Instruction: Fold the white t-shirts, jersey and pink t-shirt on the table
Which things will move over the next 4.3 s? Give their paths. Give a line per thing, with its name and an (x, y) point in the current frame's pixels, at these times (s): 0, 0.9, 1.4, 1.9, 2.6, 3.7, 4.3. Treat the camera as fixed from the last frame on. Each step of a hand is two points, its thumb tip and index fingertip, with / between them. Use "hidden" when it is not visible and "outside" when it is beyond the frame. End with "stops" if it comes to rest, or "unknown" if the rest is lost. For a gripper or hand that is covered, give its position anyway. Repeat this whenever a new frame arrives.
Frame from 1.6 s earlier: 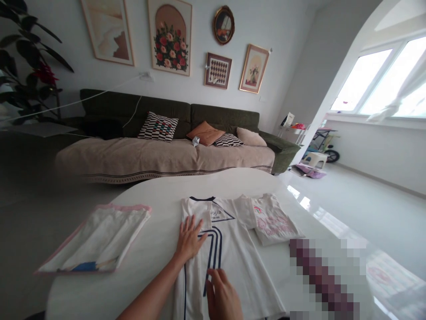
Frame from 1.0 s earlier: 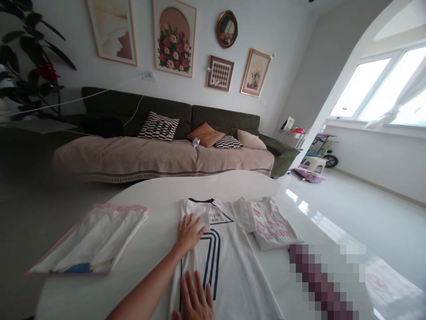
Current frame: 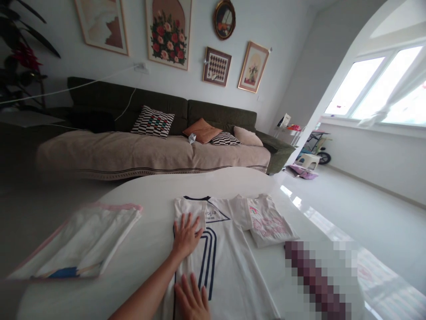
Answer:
white jersey with navy trim and number 7: (217, 258) (215, 253) (206, 259) (204, 254) (198, 251) (202, 260) (202, 258)
left hand: (202, 230)/(200, 219) (203, 230)/(201, 217) (198, 232)/(199, 221) (200, 234)/(199, 218) (202, 232)/(199, 220) (202, 229)/(200, 223) (200, 218)/(197, 218)
right hand: (171, 318)/(173, 289) (235, 205)/(237, 206) (203, 223)/(199, 219) (198, 208)/(201, 208) (193, 202)/(196, 201) (228, 296)/(228, 292) outside/(217, 306)

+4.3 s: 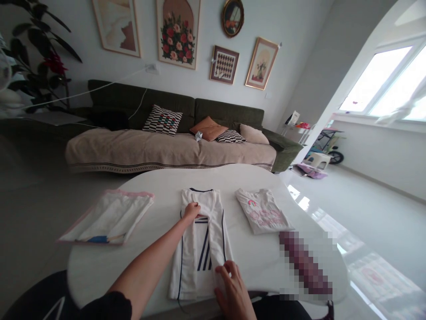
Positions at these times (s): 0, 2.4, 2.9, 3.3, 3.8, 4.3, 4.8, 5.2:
left hand: (203, 206)/(201, 206) (211, 229)/(208, 212) (170, 307)/(199, 283) unknown

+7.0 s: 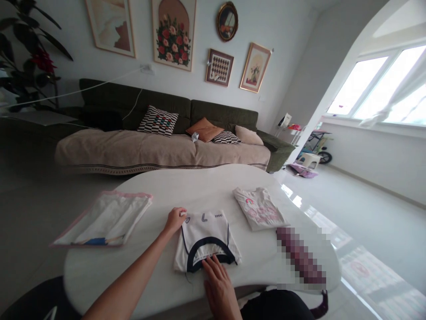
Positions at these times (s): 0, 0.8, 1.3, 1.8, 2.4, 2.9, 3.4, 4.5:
white jersey with navy trim and number 7: (206, 238) (206, 248) (210, 246) (209, 252) (208, 266) (209, 268) (264, 202) (262, 209)
left hand: (189, 212)/(187, 211) (210, 282)/(207, 277) (202, 250)/(204, 243) (188, 257)/(191, 241) (185, 278)/(187, 267) (185, 269)/(192, 259) (251, 206)/(249, 197) (149, 218)/(150, 212)
right hand: (211, 287)/(202, 263) (205, 234)/(206, 225) (207, 258)/(212, 242) (231, 261)/(234, 249) (235, 280)/(235, 277) (240, 265)/(239, 267) (282, 200)/(281, 200) (239, 230)/(239, 221)

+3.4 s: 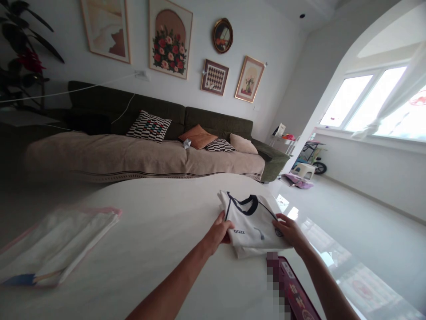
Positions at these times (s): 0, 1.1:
white jersey with navy trim and number 7: (252, 222) (249, 230)
left hand: (234, 229)/(233, 216) (102, 245)/(106, 237)
right hand: (273, 221)/(272, 219) (220, 259)/(223, 245)

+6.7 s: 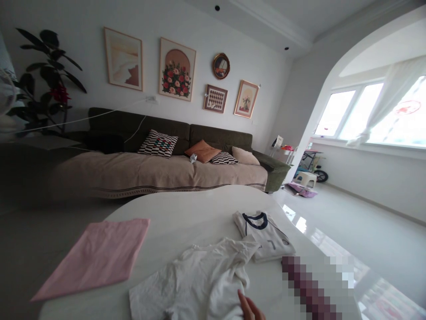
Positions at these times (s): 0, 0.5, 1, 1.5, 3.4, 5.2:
white t-shirt with blue cartoon print: hidden hidden (205, 262) (217, 212) (203, 249) (203, 249)

